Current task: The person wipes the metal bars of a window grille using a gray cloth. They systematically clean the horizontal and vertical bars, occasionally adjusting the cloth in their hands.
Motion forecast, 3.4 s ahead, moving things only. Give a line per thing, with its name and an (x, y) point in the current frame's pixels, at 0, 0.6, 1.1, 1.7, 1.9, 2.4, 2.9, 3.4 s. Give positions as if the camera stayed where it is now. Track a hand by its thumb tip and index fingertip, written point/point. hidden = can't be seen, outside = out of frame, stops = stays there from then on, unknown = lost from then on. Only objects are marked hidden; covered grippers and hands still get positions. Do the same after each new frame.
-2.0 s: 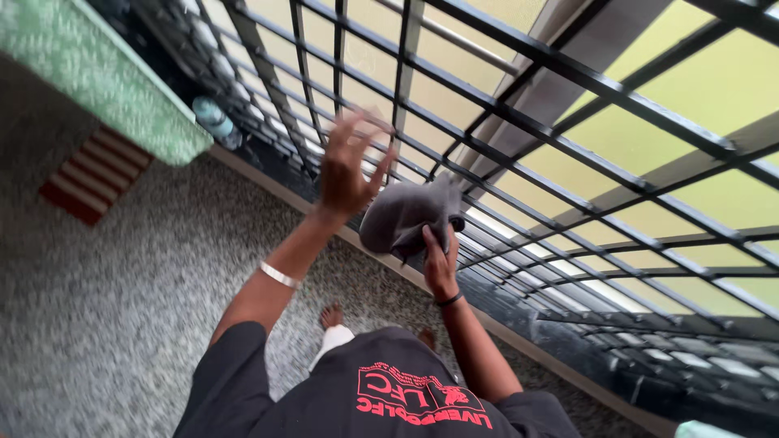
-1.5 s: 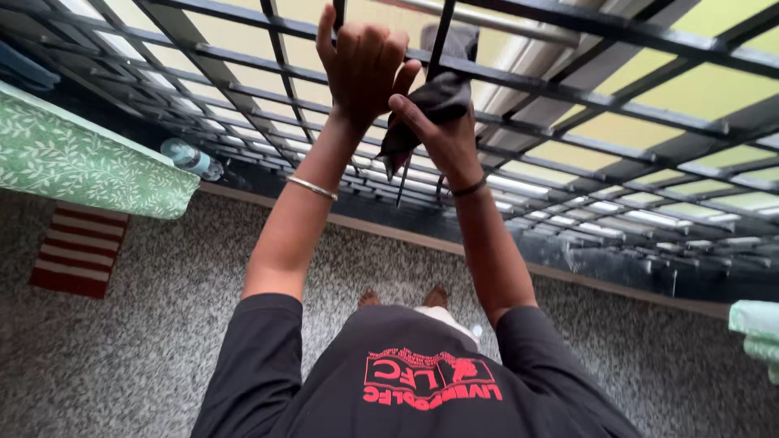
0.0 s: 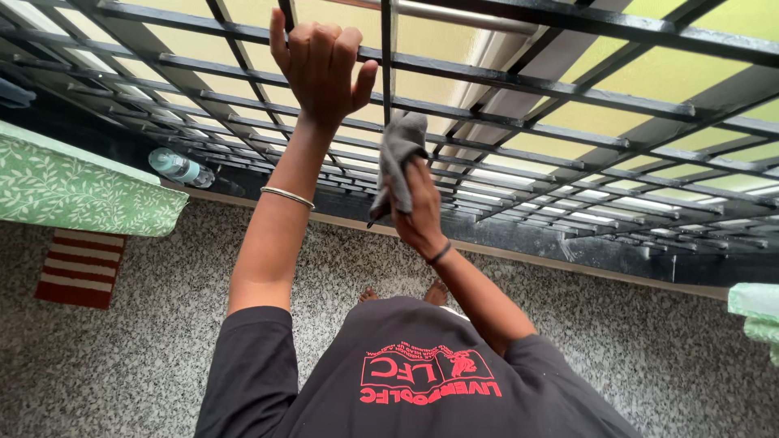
gray cloth: (399, 161) (411, 109) (422, 151) (417, 141) (425, 141) (428, 212) (392, 153) (384, 199)
right hand: (396, 170)/(403, 147) (405, 111)/(403, 88) (402, 162)/(403, 151) (395, 110)/(398, 98) (402, 114)/(399, 103) (430, 212)/(425, 196) (400, 145)/(405, 123) (397, 195)/(399, 173)

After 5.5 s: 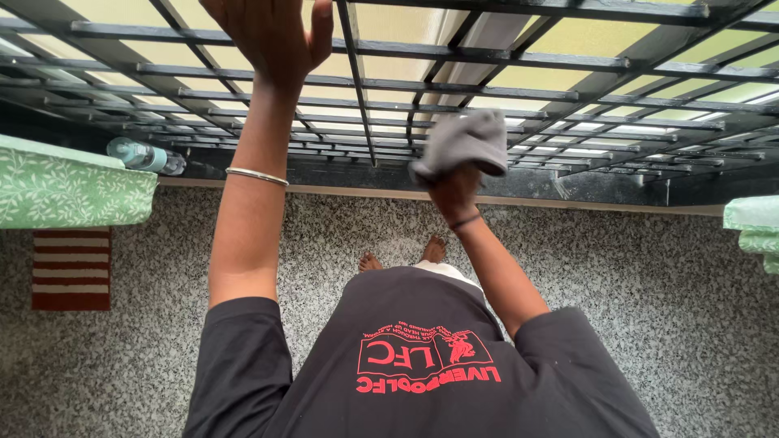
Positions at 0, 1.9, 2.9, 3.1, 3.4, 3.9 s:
gray cloth: (464, 144) (366, 138) (352, 172) (376, 194) (468, 129) (448, 127)
right hand: (427, 148)/(435, 134) (369, 124)/(362, 111) (358, 160)/(358, 123) (398, 165)/(394, 153) (447, 138)/(463, 108) (427, 135)/(438, 102)

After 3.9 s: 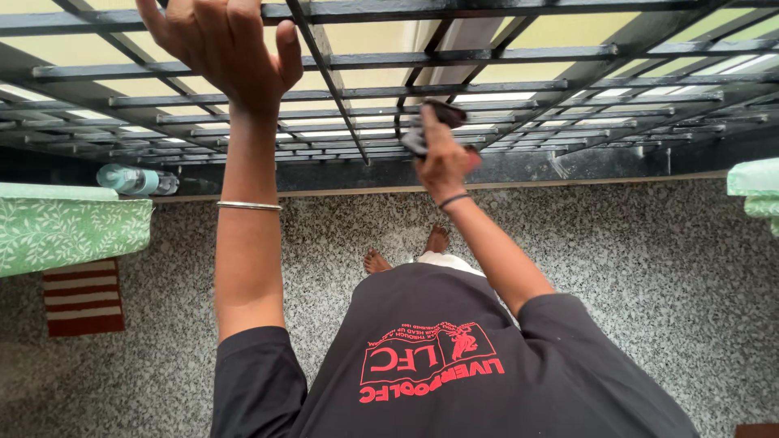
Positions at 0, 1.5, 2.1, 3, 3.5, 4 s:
gray cloth: (436, 130) (529, 144) (462, 220) (518, 153) (535, 140) (515, 166)
left hand: (285, 33)/(254, 2) (266, 1)/outside (345, 99)/(292, 74) (517, 143)/(509, 135) (541, 127)/(533, 130) (502, 159)/(499, 150)
right hand: (416, 140)/(424, 107) (523, 138)/(538, 122) (471, 218)/(468, 196) (601, 145)/(608, 133) (575, 112)/(585, 93) (574, 110)/(580, 95)

